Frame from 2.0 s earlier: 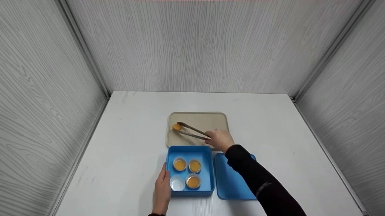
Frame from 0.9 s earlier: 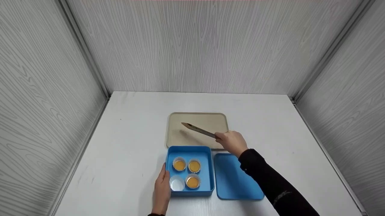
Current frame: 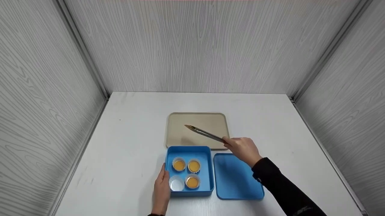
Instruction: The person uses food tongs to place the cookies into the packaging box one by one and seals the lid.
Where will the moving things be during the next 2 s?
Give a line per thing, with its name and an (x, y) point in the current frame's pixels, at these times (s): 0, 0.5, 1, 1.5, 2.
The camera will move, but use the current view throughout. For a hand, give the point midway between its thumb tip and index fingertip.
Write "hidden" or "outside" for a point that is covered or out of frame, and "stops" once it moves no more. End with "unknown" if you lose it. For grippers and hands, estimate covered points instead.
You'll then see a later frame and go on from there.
metal tongs with red handles: (211, 136) (211, 141) (207, 154) (206, 172) (205, 180)
round golden cookie: (188, 127) (186, 132) (180, 147) (178, 167) (177, 180)
right hand: (220, 140) (223, 146) (221, 158) (220, 173) (220, 180)

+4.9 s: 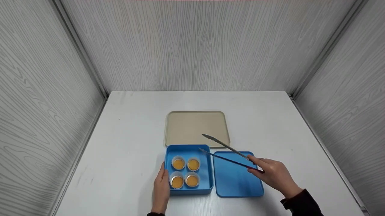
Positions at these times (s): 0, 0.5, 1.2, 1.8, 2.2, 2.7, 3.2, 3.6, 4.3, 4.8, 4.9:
metal tongs with red handles: (232, 155) (242, 144) (254, 140) (262, 141) (264, 141) (264, 143) stops
right hand: (246, 162) (253, 154) (258, 151) (264, 153) (265, 153) (266, 153) (267, 153) (266, 152) (262, 151) (263, 148) (264, 146)

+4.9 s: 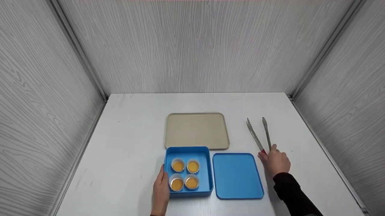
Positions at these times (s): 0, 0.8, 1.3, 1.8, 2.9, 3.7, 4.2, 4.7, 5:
blue square lid: (237, 176) (237, 176) (237, 176) (237, 176) (237, 175) (237, 164) (239, 157) (233, 164) (233, 163)
left hand: (162, 163) (163, 164) (162, 164) (163, 164) (162, 164) (162, 162) (179, 152) (206, 149) (207, 152)
right hand: (264, 147) (238, 174) (237, 181) (234, 187) (233, 200) (246, 167) (253, 163) (248, 162) (249, 161)

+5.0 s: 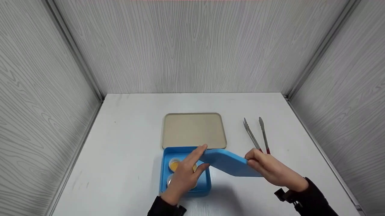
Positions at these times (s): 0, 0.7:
blue square lid: (230, 163) (221, 155)
left hand: (205, 152) (191, 152)
right hand: (246, 160) (241, 144)

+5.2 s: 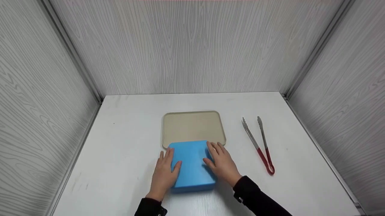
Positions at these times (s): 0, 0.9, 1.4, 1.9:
left hand: (174, 152) (187, 160) (187, 160) (186, 157)
right hand: (203, 148) (195, 160) unknown

